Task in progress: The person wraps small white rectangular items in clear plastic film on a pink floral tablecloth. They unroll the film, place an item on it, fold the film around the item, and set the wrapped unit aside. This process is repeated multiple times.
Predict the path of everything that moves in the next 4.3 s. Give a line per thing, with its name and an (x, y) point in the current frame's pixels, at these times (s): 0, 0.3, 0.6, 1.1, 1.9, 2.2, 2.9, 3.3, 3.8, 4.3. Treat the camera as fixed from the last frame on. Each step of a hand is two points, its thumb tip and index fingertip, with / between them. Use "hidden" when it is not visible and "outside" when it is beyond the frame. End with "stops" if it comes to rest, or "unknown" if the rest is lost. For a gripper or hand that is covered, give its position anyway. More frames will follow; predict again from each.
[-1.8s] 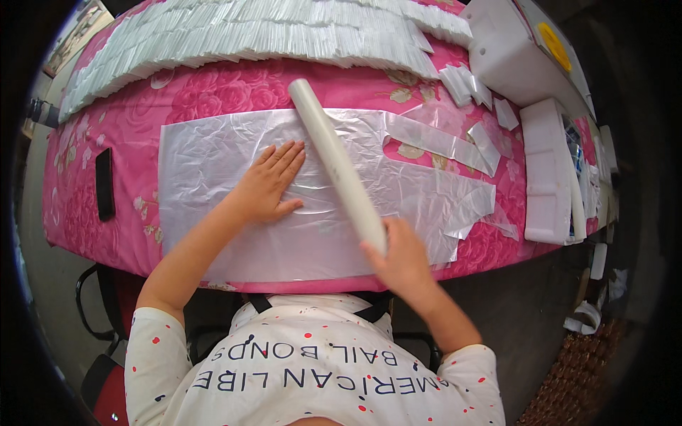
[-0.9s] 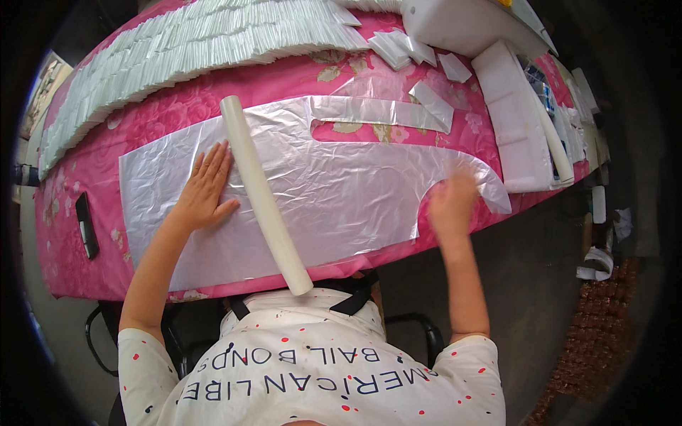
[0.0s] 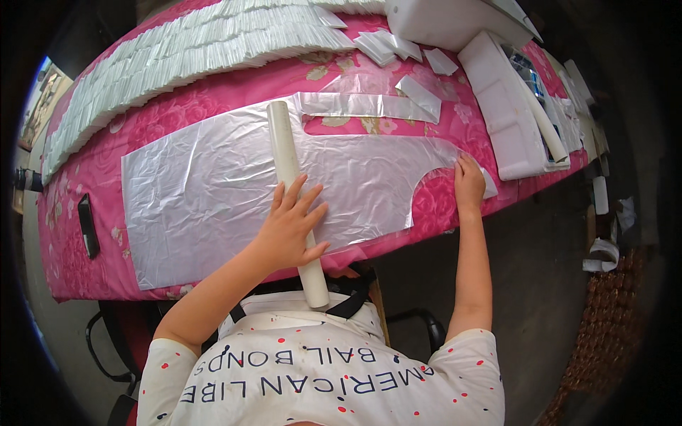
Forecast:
translucent plastic bag: (282, 190) (274, 192) (265, 193) (242, 207) (210, 201) (217, 201) (221, 194) (212, 197) (213, 198) (202, 205)
left hand: (323, 244)/(324, 207) (328, 235)/(329, 197) (277, 212)/(282, 210) (201, 222)/(206, 217) (249, 215)/(250, 184) (292, 219)/(285, 184) (290, 220)/(281, 184) (289, 220)/(281, 184) (297, 219)/(288, 182) (245, 133)/(258, 126)
right hand: (457, 166)/(460, 158) (410, 177)/(415, 176) (294, 249)/(295, 231) (447, 163)/(452, 158) (305, 287)/(323, 283) (313, 289)/(334, 290) (356, 83)/(348, 79) (429, 33)/(419, 23) (150, 224)/(147, 199) (286, 209)/(276, 180)

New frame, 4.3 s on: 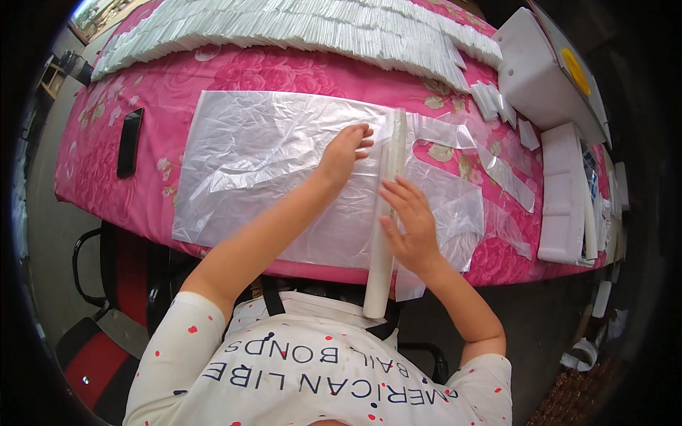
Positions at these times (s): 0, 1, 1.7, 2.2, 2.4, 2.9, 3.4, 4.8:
white plastic pipe: (388, 213) (233, 188) (208, 181) (285, 220) (292, 236) (289, 239) (296, 286) (466, 168)
translucent plastic bag: (288, 179) (232, 183) (211, 160) (296, 201) (303, 219) (300, 221) (400, 173) (338, 168)
left hand: (359, 129)/(367, 126) (178, 243)/(178, 227) (168, 275)/(233, 255) (255, 272)/(266, 276) (257, 292)/(269, 290) (251, 290)/(268, 290) (239, 321)/(244, 304) (326, 289)/(337, 239)
right hand: (381, 220)/(383, 190) (246, 202)/(230, 176) (191, 138)/(201, 118) (309, 137)/(317, 132) (374, 112)/(373, 109) (342, 155)/(342, 159) (456, 116)/(455, 119) (458, 172)/(470, 156)

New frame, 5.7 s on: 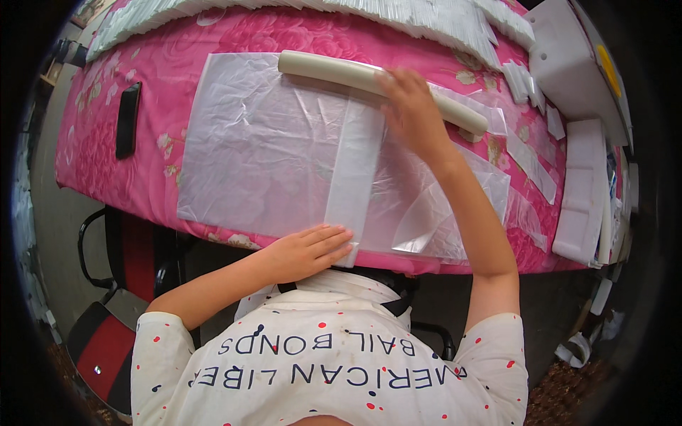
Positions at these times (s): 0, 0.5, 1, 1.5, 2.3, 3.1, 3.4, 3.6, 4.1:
translucent plastic bag: (355, 170) (355, 178) (361, 147) (364, 143) (364, 146) (357, 187) (358, 185) (359, 185) (362, 169)
left hand: (326, 262)/(348, 246) (330, 274)/(349, 214) (329, 178)/(322, 135) (350, 202)/(359, 160) (343, 186)/(360, 162) (334, 219)/(348, 209) (334, 221)/(350, 211) (333, 225)/(352, 211) (344, 199)/(348, 165)
right hand: (389, 106)/(379, 78) (365, 216)/(352, 198) (369, 167)/(373, 175) (374, 171)/(386, 155) (388, 142)/(394, 124) (378, 223)/(366, 199) (373, 212)/(359, 197) (373, 213)/(362, 199) (374, 193)/(370, 183)

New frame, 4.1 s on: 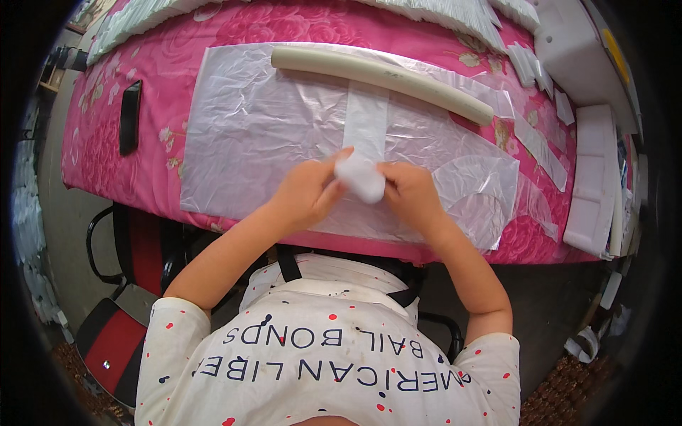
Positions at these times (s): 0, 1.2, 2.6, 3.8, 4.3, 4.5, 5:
translucent plastic bag: (363, 154) (366, 131) (360, 159) hidden (329, 212) (484, 110) (557, 113)
left hand: (345, 186)/(349, 151) (352, 169)/(362, 133) (357, 182)/(345, 127) (261, 246)/(270, 241) (302, 240)/(305, 221) (307, 230)/(313, 204) (313, 213)/(321, 185)
right hand: (377, 179)/(373, 169) (383, 161)/(374, 133) (369, 163)/(376, 178) (274, 220)/(278, 173) (357, 214)/(356, 205) (498, 125)/(496, 120) (565, 113)/(567, 114)

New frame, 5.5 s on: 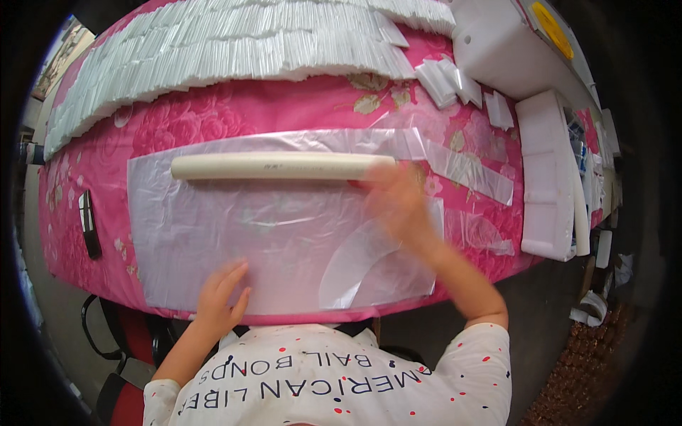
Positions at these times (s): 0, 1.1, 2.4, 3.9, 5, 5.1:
bunch of folded white bags: (448, 83) (448, 83) (443, 78) (287, 216) (299, 266) (305, 262)
left hand: (247, 293)/(243, 264) (255, 280)/(239, 240) (438, 70)/(430, 82) (307, 240)/(286, 208) (311, 286)/(293, 240) (302, 308)/(291, 232)
right hand: (379, 202)/(375, 179) (353, 267)/(365, 232) (451, 82)/(452, 78) (291, 248)/(313, 202) (299, 274)/(293, 236) (299, 285)/(292, 245)

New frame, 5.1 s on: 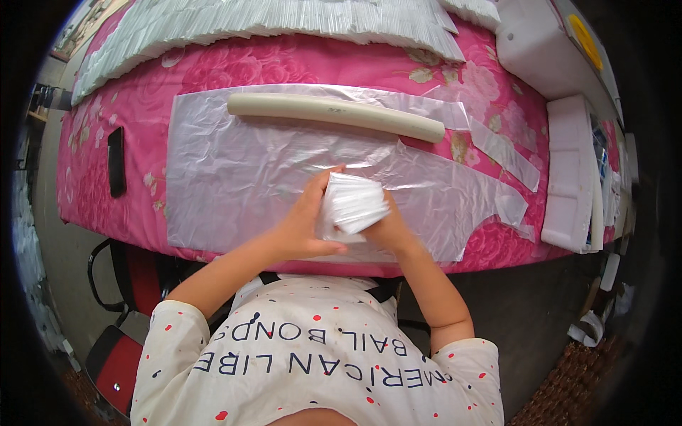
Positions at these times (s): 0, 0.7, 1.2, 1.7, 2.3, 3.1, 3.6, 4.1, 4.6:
bunch of folded white bags: (355, 203) (353, 245) (348, 209) (480, 26) (449, 18) (439, 20) (446, 18) stops
left hand: (345, 251)/(345, 174) (333, 244)/(357, 215) (331, 228)/(349, 176) (340, 152)/(347, 89) (338, 146)/(343, 91) (342, 143)/(354, 97) (336, 145)/(344, 98) (333, 148)/(340, 101) (320, 157)/(324, 111)
right hand: (340, 232)/(337, 192) (358, 236)/(338, 224) (361, 231)/(361, 205) (482, 48)/(493, 37) (451, 35)/(464, 28) (452, 17)/(449, 24) (433, 60)/(458, 54) (418, 54)/(454, 51) (444, 59)/(459, 51)

